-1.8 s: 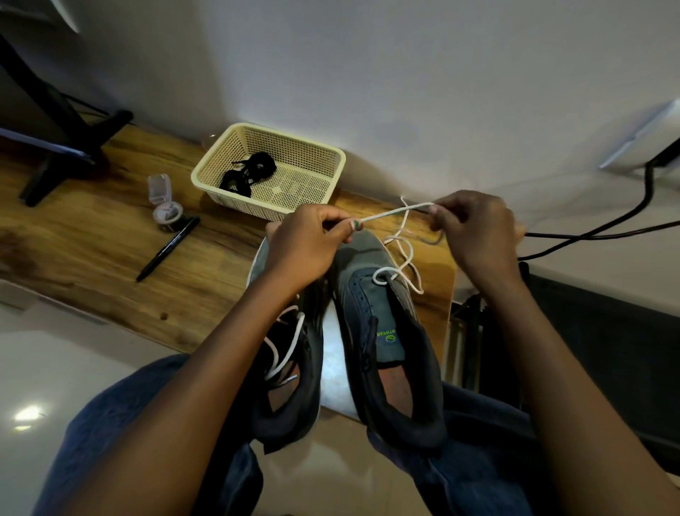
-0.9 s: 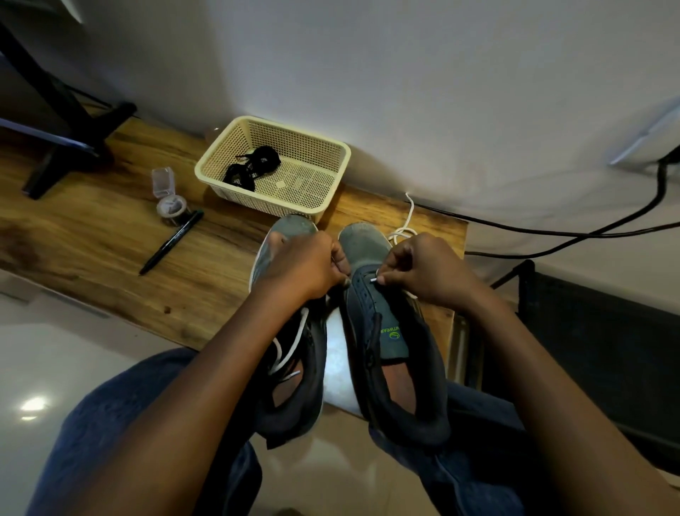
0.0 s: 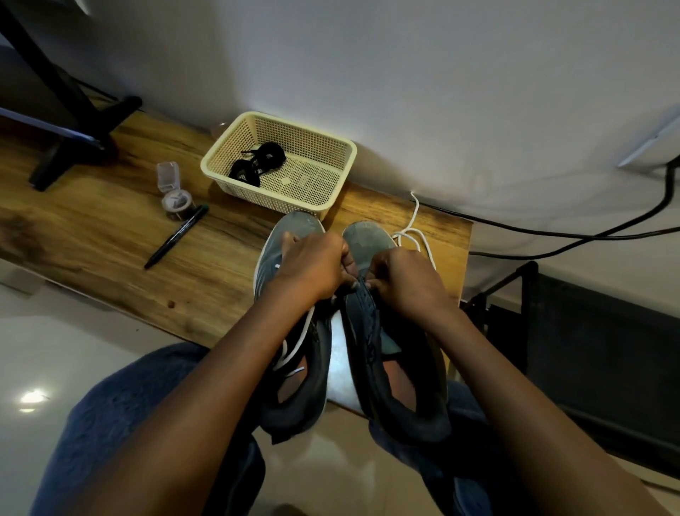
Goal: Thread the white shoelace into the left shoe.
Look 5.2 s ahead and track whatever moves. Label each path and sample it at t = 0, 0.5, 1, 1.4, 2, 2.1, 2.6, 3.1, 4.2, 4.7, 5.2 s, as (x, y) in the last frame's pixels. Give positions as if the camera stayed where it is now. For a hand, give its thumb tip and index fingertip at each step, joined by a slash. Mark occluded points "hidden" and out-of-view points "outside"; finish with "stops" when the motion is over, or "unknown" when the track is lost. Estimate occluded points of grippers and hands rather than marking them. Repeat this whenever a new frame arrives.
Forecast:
white shoelace: (410, 234) (413, 236) (413, 236) (412, 237) (415, 235) (416, 234) (418, 243) (418, 244) (426, 253) (423, 252) (396, 287)
gray sneaker with green tongue logo: (390, 333) (388, 335) (387, 335) (388, 334) (388, 333) (388, 332) (383, 334) (382, 335) (365, 340) (360, 339) (363, 332)
left hand: (360, 274)/(354, 268) (353, 277)/(356, 275) (352, 279)/(355, 279) (353, 279)/(357, 274) (357, 283)/(360, 279) (355, 283)/(360, 279) (356, 274)/(360, 274) (383, 301)/(344, 283) (359, 310)/(360, 285) (358, 314)/(359, 296) (363, 250)/(366, 244)
right hand: (367, 280)/(368, 281) (366, 282)/(363, 283) (368, 283)/(364, 283) (365, 286)/(366, 287) (365, 283)/(364, 284) (366, 284)/(363, 283) (374, 289)/(387, 268) (369, 282)/(374, 278) (373, 273)/(371, 273) (377, 273)/(373, 269) (389, 273)/(391, 266)

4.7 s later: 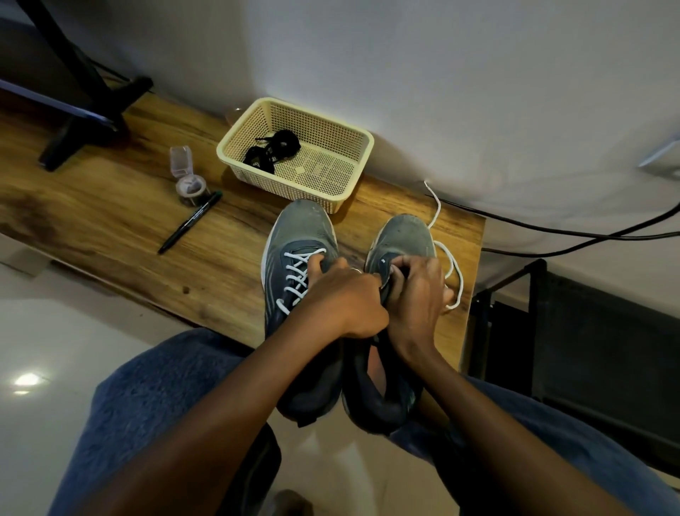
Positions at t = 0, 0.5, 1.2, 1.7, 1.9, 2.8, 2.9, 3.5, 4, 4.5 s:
white shoelace: (441, 246) (413, 280) (414, 274) (405, 254) (404, 254) (399, 253) (398, 254) (395, 253) (394, 254) (383, 258)
gray sneaker with green tongue logo: (387, 330) (394, 323) (408, 311) (408, 311) (408, 311) (397, 304) (395, 304) (390, 305) stops
left hand: (376, 305)/(375, 288) (382, 242)/(385, 237) (363, 209)/(362, 210) (356, 229)/(354, 221) (368, 235)/(363, 231) (368, 232)/(361, 224) (342, 204)/(338, 201) (337, 204)/(338, 190) (353, 223)/(352, 209) (365, 225)/(353, 226)
right hand: (394, 266)/(389, 261) (406, 266)/(408, 259) (421, 284)/(415, 254) (434, 273)/(423, 252) (435, 252)/(432, 255) (389, 279)/(413, 282) stops

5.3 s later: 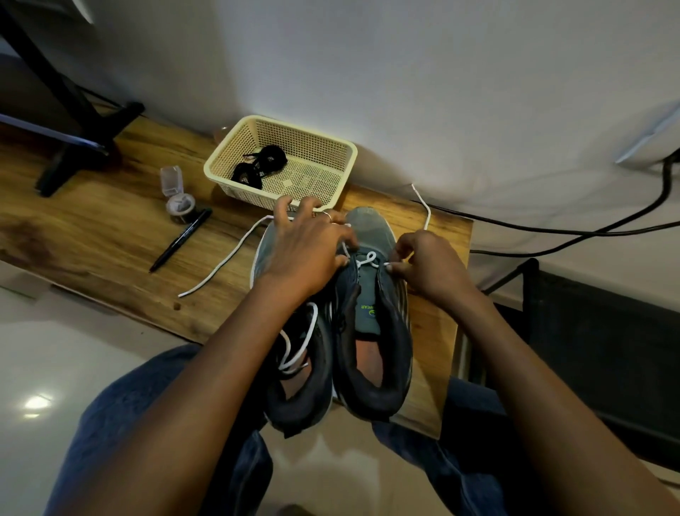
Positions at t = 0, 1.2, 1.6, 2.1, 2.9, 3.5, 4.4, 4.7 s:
white shoelace: (368, 260) (373, 254) (386, 260) (407, 306) (457, 227) (406, 202) (476, 85) (536, 36)
left hand: (356, 253)/(360, 233) (328, 195)/(309, 205) (336, 123)/(324, 156) outside (552, 40)/(544, 32) outside outside unknown
right hand: (385, 265)/(391, 262) (441, 216)/(435, 216) (538, 152)/(527, 144) outside/(666, 25) outside (401, 254)/(401, 261) outside outside

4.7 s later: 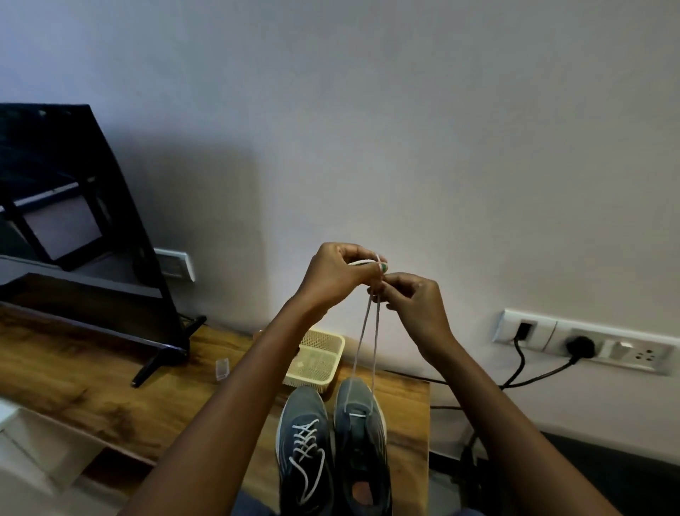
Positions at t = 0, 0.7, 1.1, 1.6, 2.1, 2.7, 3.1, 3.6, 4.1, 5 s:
white shoelace: (375, 340) (383, 335) (378, 334) (378, 342) (374, 330) (374, 321) (373, 320) (372, 321) (369, 329) (377, 321)
gray sneaker with green tongue logo: (360, 453) (360, 453) (360, 453) (360, 453) (360, 453) (360, 453) (360, 453) (360, 453) (360, 453) (358, 435)
left hand: (378, 264)/(382, 262) (390, 263)/(396, 261) (393, 265)/(394, 263) (385, 260)/(388, 259) (375, 245)/(379, 246) (378, 244)/(386, 241) (374, 245)/(386, 241) (371, 241)/(380, 239) (370, 240)/(378, 240) (394, 222)/(402, 235)
right hand: (377, 282)/(369, 282) (389, 272)/(380, 274) (376, 365)/(372, 361) (371, 409)/(373, 417) (372, 413)/(374, 405) (395, 233)/(388, 229) (378, 234)/(376, 233) (376, 233)/(372, 235) (396, 336)/(390, 332) (328, 444)/(339, 408)

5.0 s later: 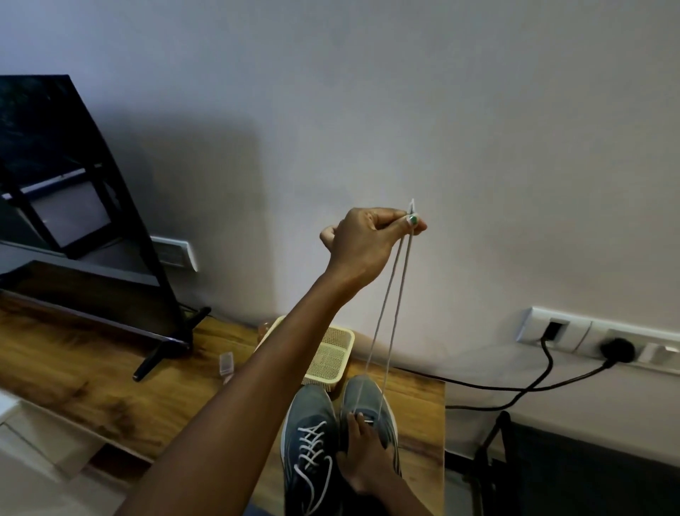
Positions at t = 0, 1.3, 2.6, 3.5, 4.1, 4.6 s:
white shoelace: (395, 325) (394, 322) (384, 326) (393, 329) (392, 329) (373, 342)
gray sneaker with green tongue logo: (369, 440) (371, 460) stops
left hand: (417, 209)/(426, 223) (403, 225)/(417, 226) (398, 235)/(411, 234) (400, 229)/(405, 225) (420, 220)/(412, 223) (387, 235)/(383, 236)
right hand: (336, 448)/(349, 409) (407, 240)/(400, 238) (405, 223)/(400, 224) (399, 215)/(401, 217) (433, 223)/(425, 219) (410, 266)/(406, 268)

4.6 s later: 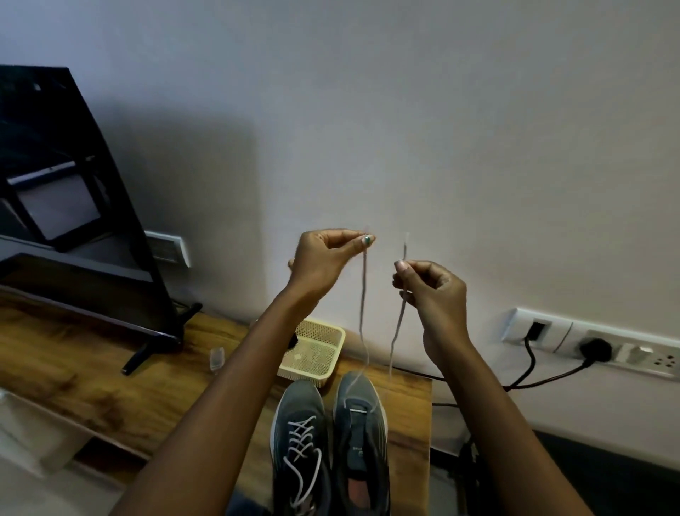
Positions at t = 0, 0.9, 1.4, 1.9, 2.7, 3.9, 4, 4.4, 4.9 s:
white shoelace: (363, 335) (349, 413) (345, 410) (344, 410) (346, 413) (355, 411) stops
gray sneaker with green tongue logo: (359, 447) (356, 430) (353, 438) stops
left hand: (380, 232)/(375, 232) (348, 421)/(341, 419) (337, 425)/(341, 419) (337, 423)/(342, 417) (340, 417)/(344, 415) (336, 391)/(334, 393) (345, 402)/(345, 399) (332, 392)/(334, 387) (342, 403)/(337, 400)
right hand: (401, 263)/(397, 265) (362, 413)/(355, 412) (357, 414)/(354, 418) (353, 411)/(352, 418) (352, 412)/(352, 418) (354, 439)/(373, 406) (352, 439)/(372, 408) (352, 440)/(387, 411) (357, 439)/(378, 435)

